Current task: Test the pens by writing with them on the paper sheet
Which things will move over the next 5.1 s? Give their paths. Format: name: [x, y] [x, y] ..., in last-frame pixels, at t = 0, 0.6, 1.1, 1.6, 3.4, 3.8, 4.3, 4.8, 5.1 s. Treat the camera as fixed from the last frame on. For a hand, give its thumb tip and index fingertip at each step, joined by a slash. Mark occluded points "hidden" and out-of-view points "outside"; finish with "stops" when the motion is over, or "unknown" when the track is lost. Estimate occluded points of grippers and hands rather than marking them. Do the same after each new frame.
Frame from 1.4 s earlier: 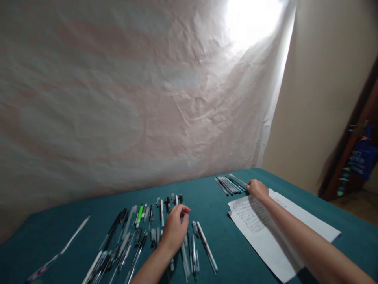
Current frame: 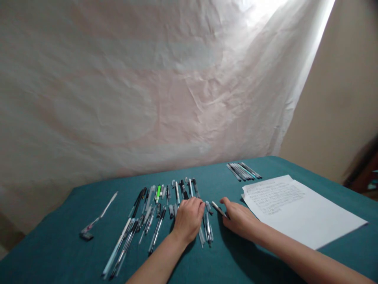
frosted white pen with mint end: [222, 213] [223, 209] [220, 211] [225, 203] [210, 199] [217, 202] stops
thin black ink refill: hidden [219, 200] [225, 191] [244, 171] hidden hidden hidden hidden hidden
left hand: [204, 204]/[206, 207] [210, 204]/[208, 197] [222, 219]/[222, 208] [222, 219]/[225, 210] [211, 208]/[212, 205] [214, 212]/[217, 210] stops
right hand: [227, 216]/[221, 204] [222, 207]/[219, 207] [221, 196]/[223, 198] [243, 172]/[245, 175] unknown

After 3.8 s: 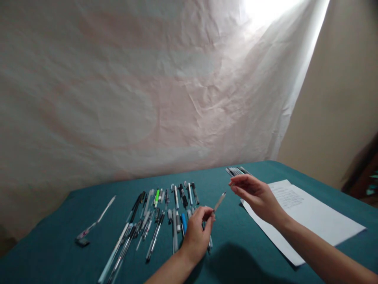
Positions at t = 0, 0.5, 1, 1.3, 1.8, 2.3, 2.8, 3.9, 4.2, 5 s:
right hand: [234, 189]/[232, 182] [229, 197]/[226, 188] [229, 198]/[225, 191] [225, 199]/[222, 192] [225, 197]/[224, 196] [227, 194]/[223, 193] [227, 192]/[223, 193] [228, 192]/[220, 191] [228, 192]/[222, 194] [226, 203]/[218, 196]

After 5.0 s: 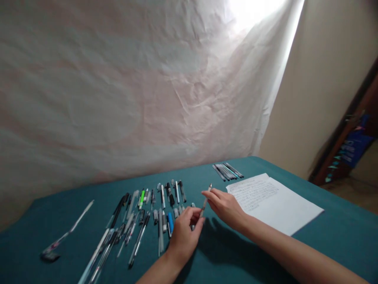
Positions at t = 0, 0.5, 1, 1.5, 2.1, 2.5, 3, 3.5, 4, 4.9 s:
frosted white pen with mint end: [203, 207] [269, 183] [289, 193] [285, 194] [287, 193] [263, 191] [230, 189] [233, 202] [232, 207] [226, 211]
clear pen cap: [193, 206] [193, 206] [193, 206] [193, 206] [193, 206] [193, 206] [193, 206] [196, 204] [199, 198] [200, 189]
left hand: [203, 218]/[204, 213] [223, 240]/[228, 230] [273, 252]/[267, 236] [265, 248]/[260, 231] [267, 251]/[263, 231] [254, 238]/[244, 230] [242, 231]/[236, 232] [197, 201]/[195, 201] [203, 199]/[204, 196] [201, 187]/[201, 187]
right hand: [211, 200]/[203, 193] [250, 190]/[248, 191] [267, 197]/[270, 203] [267, 198]/[271, 203] [269, 196]/[271, 202] [249, 195]/[247, 196] [217, 194]/[215, 194] [217, 201]/[210, 198] [219, 203]/[216, 201] [220, 211]/[212, 206]

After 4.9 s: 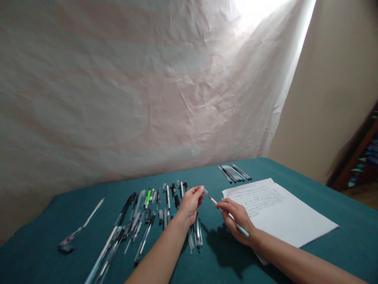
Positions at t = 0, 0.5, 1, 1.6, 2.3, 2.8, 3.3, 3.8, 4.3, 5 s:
frosted white pen with mint end: [229, 215] [227, 216] [226, 209] [224, 172] [241, 171] stops
clear pen cap: [204, 190] [210, 193] [208, 190] [212, 164] [234, 165] hidden hidden hidden hidden hidden
transparent pen barrel: [200, 235] [200, 235] [200, 235] [200, 235] [200, 235] [200, 235] [197, 238] [206, 231] [214, 225] [208, 221]
black ink refill with clear end: [197, 236] [197, 236] [197, 236] [197, 236] [197, 236] [197, 236] [193, 238] [201, 224] [207, 213] [205, 204]
left hand: [205, 188]/[205, 189] [210, 190]/[210, 193] [206, 186]/[206, 188] [198, 189]/[196, 186] [192, 214]/[198, 212] [185, 212]/[193, 209] [182, 210]/[186, 205] [186, 212]/[189, 208] [203, 231]/[209, 224] [207, 229]/[199, 206]
right hand: [224, 215]/[216, 208] [224, 216]/[215, 210] [223, 211]/[214, 204] [233, 179]/[233, 181] [248, 175]/[248, 177] [240, 172]/[240, 171] [195, 230]/[193, 231] [202, 232]/[200, 232] [210, 221]/[207, 206] [205, 209]/[202, 203]

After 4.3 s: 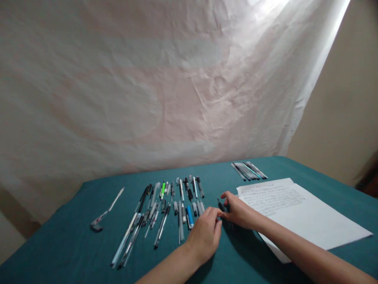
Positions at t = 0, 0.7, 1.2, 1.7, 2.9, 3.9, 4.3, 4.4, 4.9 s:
transparent pen barrel: [227, 219] [223, 214] [223, 213] [222, 213] [225, 219] [222, 215] stops
black ink refill with clear end: [221, 207] [220, 198] [230, 183] [225, 192] [228, 204] [223, 201] stops
left hand: [219, 222]/[225, 217] [223, 221]/[214, 200] [225, 223]/[226, 211] [225, 222]/[227, 213] [227, 227]/[228, 214] [227, 222]/[227, 212] stops
right hand: [224, 214]/[221, 200] [220, 203]/[217, 197] [230, 181]/[229, 185] [225, 190]/[224, 192] [207, 208]/[204, 206] [223, 179]/[222, 178] [230, 178]/[228, 177] [230, 179]/[228, 177] [229, 185]/[226, 184]

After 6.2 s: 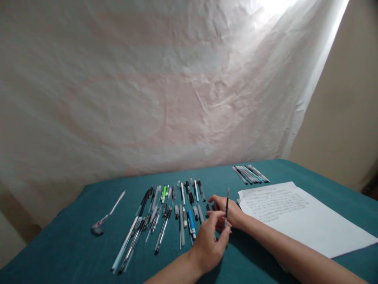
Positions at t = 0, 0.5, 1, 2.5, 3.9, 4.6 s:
transparent pen barrel: [226, 222] [225, 221] [224, 219] [220, 213] stops
black ink refill with clear end: [227, 205] [225, 204] [225, 203] [221, 201] stops
translucent pen grip section: [209, 207] [227, 177] [227, 176] [223, 189] [222, 191] [222, 194]
left hand: [230, 230]/[230, 219] [229, 227]/[229, 218] [227, 226]/[227, 218] [223, 219]/[223, 209] stops
right hand: [213, 211]/[210, 203] [227, 179]/[224, 180] [228, 179]/[224, 178] [227, 183]/[217, 182] [224, 186]/[217, 186] [221, 186]/[218, 189]

